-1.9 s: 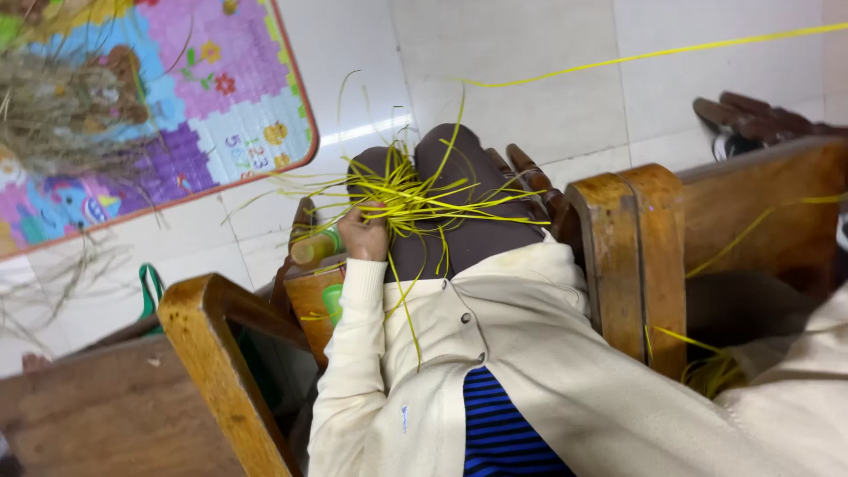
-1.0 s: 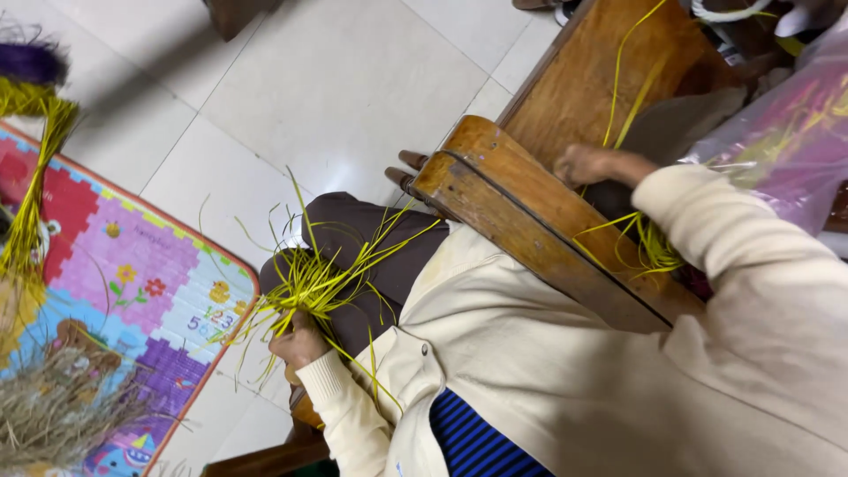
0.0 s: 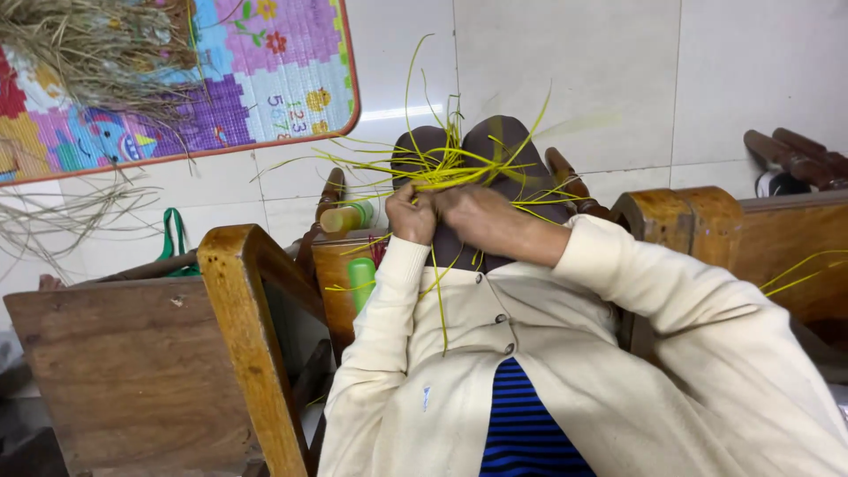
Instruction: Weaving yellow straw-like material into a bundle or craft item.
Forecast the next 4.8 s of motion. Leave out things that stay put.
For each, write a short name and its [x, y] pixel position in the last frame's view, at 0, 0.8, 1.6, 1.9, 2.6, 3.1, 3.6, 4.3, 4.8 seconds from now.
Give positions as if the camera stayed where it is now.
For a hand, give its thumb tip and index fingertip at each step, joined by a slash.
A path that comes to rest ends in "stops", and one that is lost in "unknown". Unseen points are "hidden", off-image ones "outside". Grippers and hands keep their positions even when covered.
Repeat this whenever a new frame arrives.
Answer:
yellow woven straw bundle: [437, 183] [444, 192] [440, 189] [434, 185] [438, 186] [434, 193] [430, 199] stops
long yellow straw strand: [521, 146] [394, 16] hidden hidden hidden hidden hidden hidden hidden
left hand: [434, 192]/[434, 186] [434, 191]/[437, 193] [432, 195]/[432, 191] [427, 193]/[428, 191] [428, 186]/[430, 190] [432, 193]/[428, 185] [418, 180]/[420, 182] [418, 194]/[420, 196] [400, 216]/[401, 224]
right hand: [451, 215]/[443, 218] [365, 43]/[375, 73] [449, 199]/[455, 204] [440, 200]/[446, 203] [449, 191]/[441, 195] [432, 186]/[423, 181] [426, 190]/[424, 185] [428, 183]/[419, 181] [431, 184]/[430, 187]

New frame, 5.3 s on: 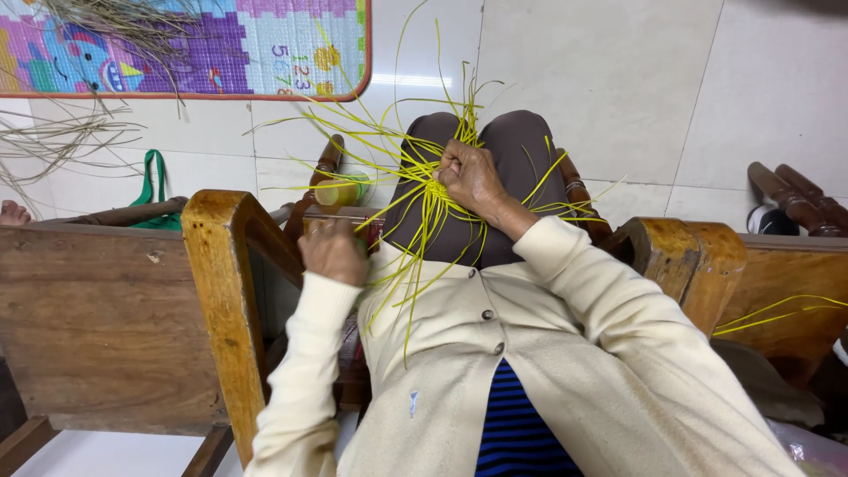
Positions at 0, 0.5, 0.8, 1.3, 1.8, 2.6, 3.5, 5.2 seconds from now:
yellow woven straw bundle: [436, 184] [447, 187] [450, 181] [447, 184] [447, 183] [454, 191] [450, 187] [456, 193]
left hand: [358, 246]/[353, 233] [434, 180]/[437, 183] [433, 180]/[439, 176] [434, 177]/[439, 178] [432, 185]/[438, 184] [444, 182]/[445, 181] [447, 177]/[452, 183] [445, 186]/[449, 185]
right hand: [438, 173]/[444, 174] [456, 178]/[449, 176] [459, 188]/[456, 196] [419, 143]/[423, 147] [446, 181]/[442, 181] [449, 166]/[447, 172] [455, 206]/[455, 194] unknown

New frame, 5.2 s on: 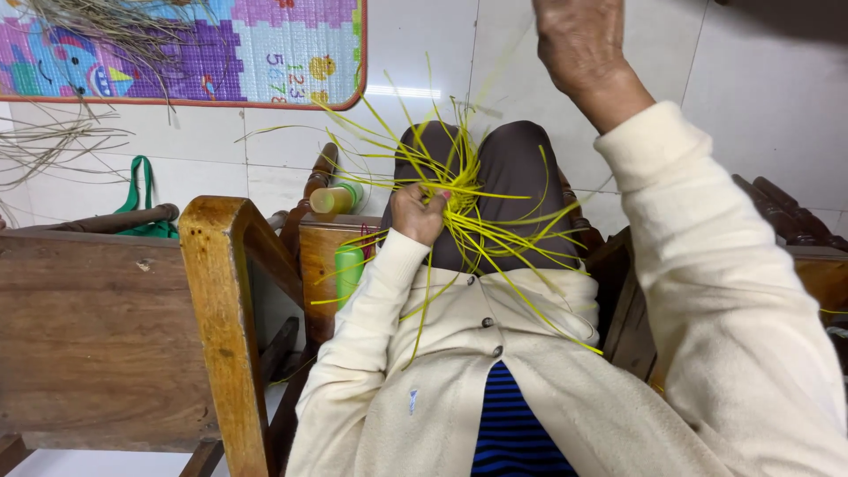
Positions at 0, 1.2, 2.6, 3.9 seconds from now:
yellow woven straw bundle: [454, 201] [435, 198] [442, 196] [443, 195]
left hand: [443, 195]/[448, 194] [424, 195]/[430, 192] [430, 196]/[436, 194] [430, 189]/[437, 192]

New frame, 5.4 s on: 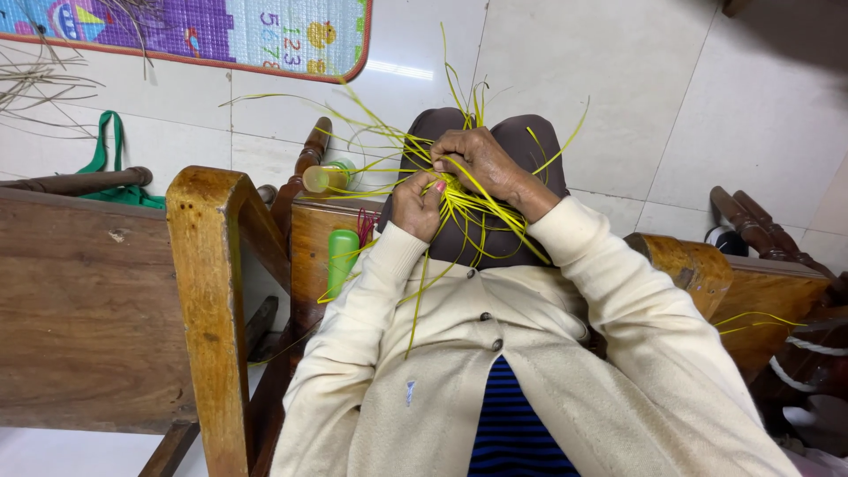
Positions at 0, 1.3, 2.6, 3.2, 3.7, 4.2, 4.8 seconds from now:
left hand: [439, 181]/[445, 186] [447, 182]/[449, 186] [448, 182]/[445, 169] [422, 194]/[428, 190] [356, 234]/[353, 235] [432, 185]/[434, 184] [451, 172]/[448, 160]
right hand: [434, 161]/[436, 166] [451, 217]/[452, 222] [459, 182]/[452, 169] [435, 190]/[443, 167] [428, 190]/[438, 170] [451, 195]/[454, 167] [462, 172]/[453, 160]

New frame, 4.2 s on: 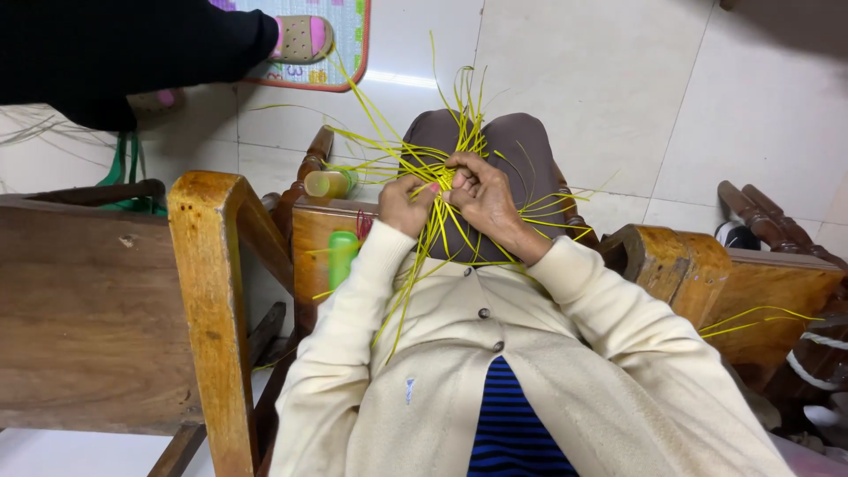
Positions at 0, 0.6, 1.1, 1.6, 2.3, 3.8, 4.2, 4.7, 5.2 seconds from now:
left hand: [426, 185]/[428, 184] [443, 171]/[440, 159] [404, 155]/[386, 154] [426, 178]/[423, 175] [426, 170]/[425, 182] [427, 177]/[433, 181] [432, 170]/[435, 173] [431, 172]/[439, 171] [434, 177]/[441, 174]
right hand: [444, 193]/[445, 165] [454, 170]/[444, 159] [440, 181]/[430, 173] [439, 181]/[429, 165] [444, 163]/[448, 164] [449, 183]/[433, 183] [431, 138]/[424, 144] [449, 165]/[435, 155] [448, 177]/[445, 183]

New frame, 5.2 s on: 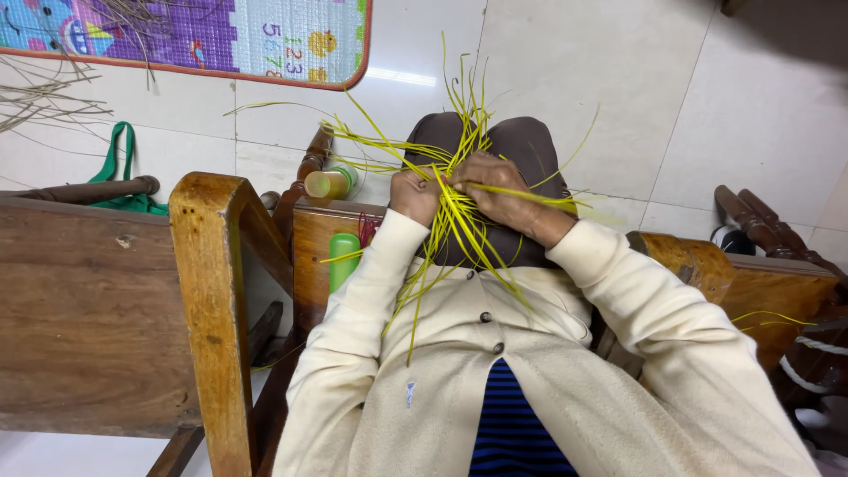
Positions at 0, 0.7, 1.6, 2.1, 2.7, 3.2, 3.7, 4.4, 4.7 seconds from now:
left hand: [437, 180]/[444, 177] [440, 179]/[446, 179] [439, 188]/[441, 188] [441, 189]/[440, 193] [440, 185]/[442, 189] [427, 194]/[434, 196] [423, 196]/[432, 195] [431, 195]/[436, 196] [430, 191]/[433, 194]
right hand: [454, 182]/[451, 188] [456, 161]/[458, 164] [458, 159]/[460, 169] [460, 201]/[459, 187] [450, 129]/[454, 109] [447, 183]/[441, 184] [441, 170]/[446, 177] [443, 202]/[443, 206] [435, 171]/[434, 177]

